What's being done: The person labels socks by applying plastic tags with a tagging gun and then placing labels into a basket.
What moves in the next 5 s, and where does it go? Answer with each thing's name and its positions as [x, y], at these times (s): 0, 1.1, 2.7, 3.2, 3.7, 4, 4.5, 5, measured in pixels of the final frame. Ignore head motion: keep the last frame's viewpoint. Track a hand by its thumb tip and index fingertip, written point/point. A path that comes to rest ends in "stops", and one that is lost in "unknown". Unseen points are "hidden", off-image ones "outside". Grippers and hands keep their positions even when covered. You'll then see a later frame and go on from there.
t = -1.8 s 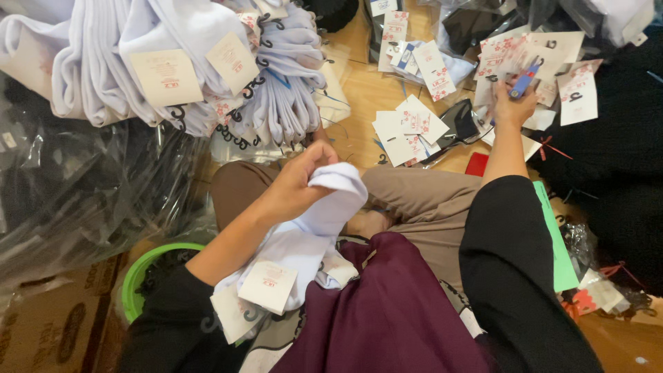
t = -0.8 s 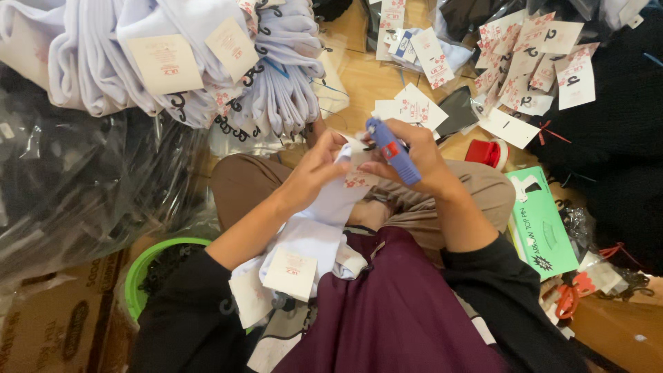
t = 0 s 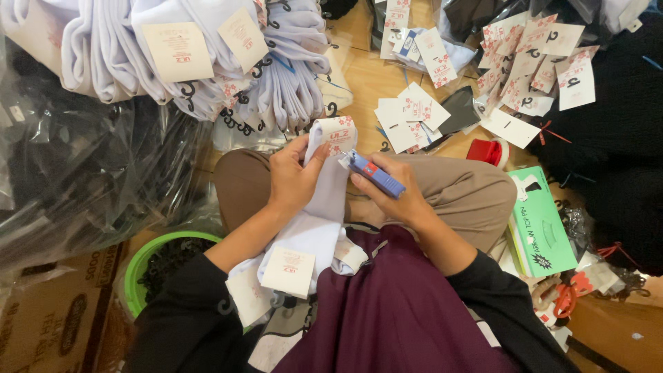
blue tagging gun: [376, 174] [439, 131] [464, 115] stops
bunch of white socks: [311, 220] [296, 221] hidden [116, 14] [141, 15] [158, 16] stops
white floral paper label: [338, 135] [316, 156] hidden outside [209, 12] stops
white floral paper label: hidden hidden hidden hidden [411, 98] [394, 86] [360, 154] [362, 160]
left hand: [331, 146]/[327, 141] [291, 151]/[293, 132] unknown
right hand: [355, 177]/[362, 174] [406, 148]/[409, 146] [385, 150]/[385, 141] [377, 132]/[377, 129] [408, 113]/[402, 117] [405, 101]/[401, 94] [364, 151]/[363, 141] [359, 159]/[360, 160]

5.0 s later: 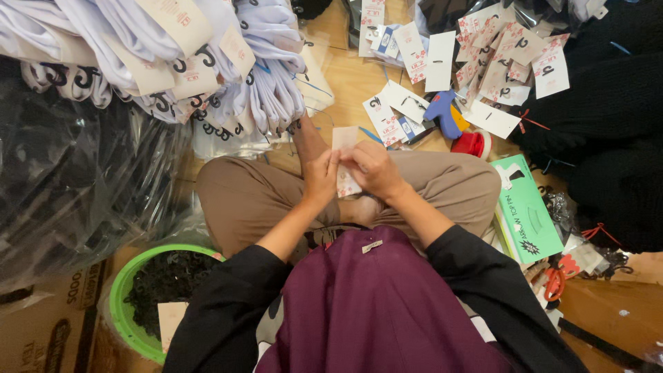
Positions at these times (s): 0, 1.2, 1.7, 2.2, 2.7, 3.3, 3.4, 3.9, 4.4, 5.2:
green basket of black hooks: [164, 296] [164, 296] [164, 296] [164, 296] [164, 296] [164, 296] [164, 296] [184, 307] [198, 272] [335, 167]
white floral paper label: [346, 161] hidden [374, 72] stops
white floral paper label: [383, 119] [363, 110] [377, 126] [337, 135] [328, 141] [244, 153] [173, 180] [130, 247] [82, 322] [280, 133]
white paper label: [404, 102] hidden hidden [376, 110] [422, 51] [438, 57] stops
left hand: [336, 153]/[340, 164] [347, 149]/[352, 149] [369, 133]/[366, 133] [335, 133]/[331, 130] [321, 141]/[325, 142] [240, 168]/[234, 167] [179, 202]/[170, 202] unknown
right hand: [343, 160]/[344, 161] [370, 113]/[389, 101] [379, 105]/[393, 98] [381, 109]/[380, 103] [425, 69]/[426, 62] [282, 224]/[275, 217] [247, 270]/[229, 255] [227, 286]/[200, 247] [280, 231]/[275, 202] [368, 179]/[369, 168]

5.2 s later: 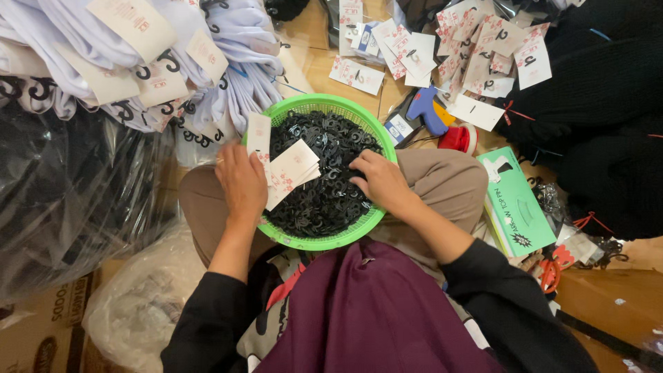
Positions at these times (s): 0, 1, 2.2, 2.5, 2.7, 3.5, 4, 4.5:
white floral paper label: [258, 140] [330, 147] [380, 89] stops
white floral paper label: [290, 172] [290, 172] [331, 122] [306, 146] [309, 152] [331, 161] [335, 166] [341, 173]
left hand: [249, 155]/[245, 155] [319, 156]/[325, 150] [345, 129]/[342, 116] [310, 143]/[305, 143] [311, 155]/[304, 139] [322, 159]/[324, 161] [326, 162]/[327, 166] [334, 169]/[340, 170]
right hand: [353, 181]/[353, 169] [327, 150]/[327, 141] [353, 152]/[350, 148] [350, 180]/[346, 169] [352, 176]/[346, 169] [362, 172]/[359, 157] [355, 179]/[355, 171] [342, 168]/[344, 165]

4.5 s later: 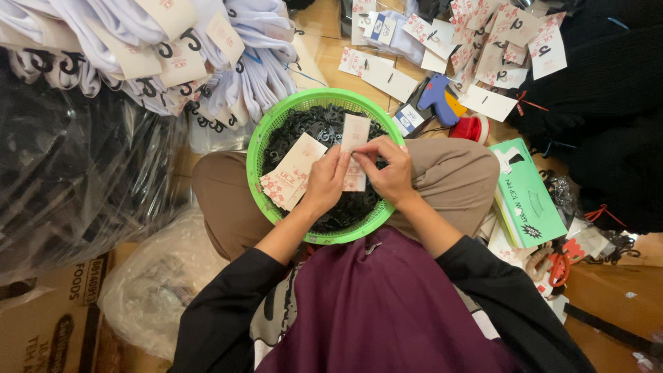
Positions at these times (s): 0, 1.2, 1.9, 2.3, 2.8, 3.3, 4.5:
green basket of black hooks: [325, 166] [318, 169] [333, 165] [331, 172] [332, 170] [332, 170] [340, 170]
red tape dispenser: [470, 128] [470, 128] [470, 128] [476, 147] [482, 169] [488, 189] [510, 175]
green tag pin box: [526, 193] [526, 193] [526, 193] [564, 209] [556, 202] [567, 213] [567, 213]
left hand: [346, 154]/[351, 155] [250, 167]/[240, 168] [268, 158]/[257, 156] [267, 161]/[257, 159] [271, 159]/[262, 156] [271, 160]/[261, 159] [281, 153]/[271, 151]
right hand: [354, 152]/[356, 149] [487, 117]/[495, 109] [485, 153]/[500, 140] [498, 169]/[516, 161] [481, 194]/[481, 193] [473, 203]/[490, 199] [524, 189]/[526, 193]

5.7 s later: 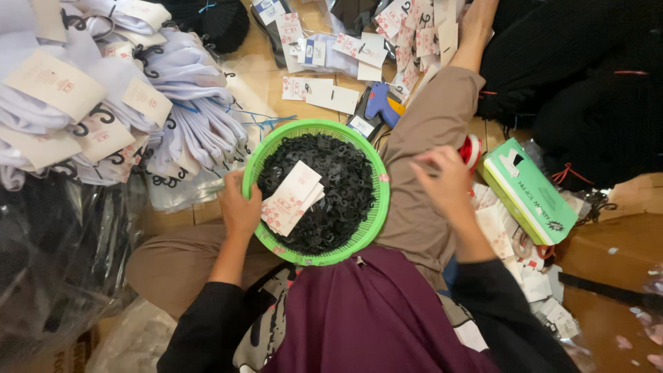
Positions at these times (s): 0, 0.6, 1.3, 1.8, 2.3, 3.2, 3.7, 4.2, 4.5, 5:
white floral paper label: [291, 197] [309, 177] [307, 181] [308, 170] [308, 178] [320, 93] stops
white floral paper label: hidden hidden hidden hidden hidden [312, 165] [313, 158] [328, 167] [341, 165] [327, 164]
left hand: [258, 183]/[240, 169] [307, 190]/[292, 179] [308, 179]/[306, 179] [311, 174]/[314, 175] [319, 173]/[326, 176] [309, 175]/[300, 167] [304, 168]/[307, 167] [316, 162]/[325, 155] [319, 166]/[324, 163] [321, 169]/[324, 160]
right hand: [407, 169]/[412, 166] [348, 200]/[348, 195] [340, 182]/[336, 173] [324, 176]/[325, 165] [320, 178]/[324, 179] [354, 169]/[353, 158] [320, 168]/[320, 157] [319, 165]/[324, 162] [332, 162]/[336, 160] [331, 165]/[333, 164]

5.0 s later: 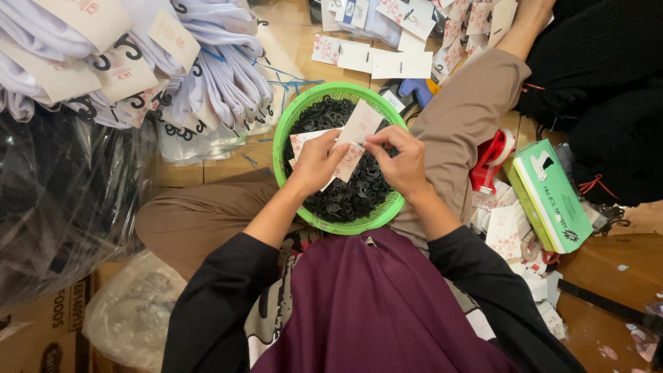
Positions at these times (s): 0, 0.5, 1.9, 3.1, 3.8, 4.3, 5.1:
white floral paper label: [354, 140] [361, 144] [356, 152] [429, 49] stops
white floral paper label: [308, 145] [308, 145] [308, 145] [336, 152] [358, 161] [354, 154] [352, 160]
left hand: [348, 144]/[352, 135] [363, 144]/[368, 129] [343, 150]/[347, 154] [330, 149]/[323, 148] [356, 159]/[350, 158] [352, 157]/[349, 149] [341, 148]/[353, 150]
right hand: [362, 142]/[365, 141] [366, 135]/[371, 137] [351, 151]/[354, 147] [363, 163]/[361, 148] [362, 148]/[367, 139] [363, 147]/[363, 136] [352, 154]/[355, 148]

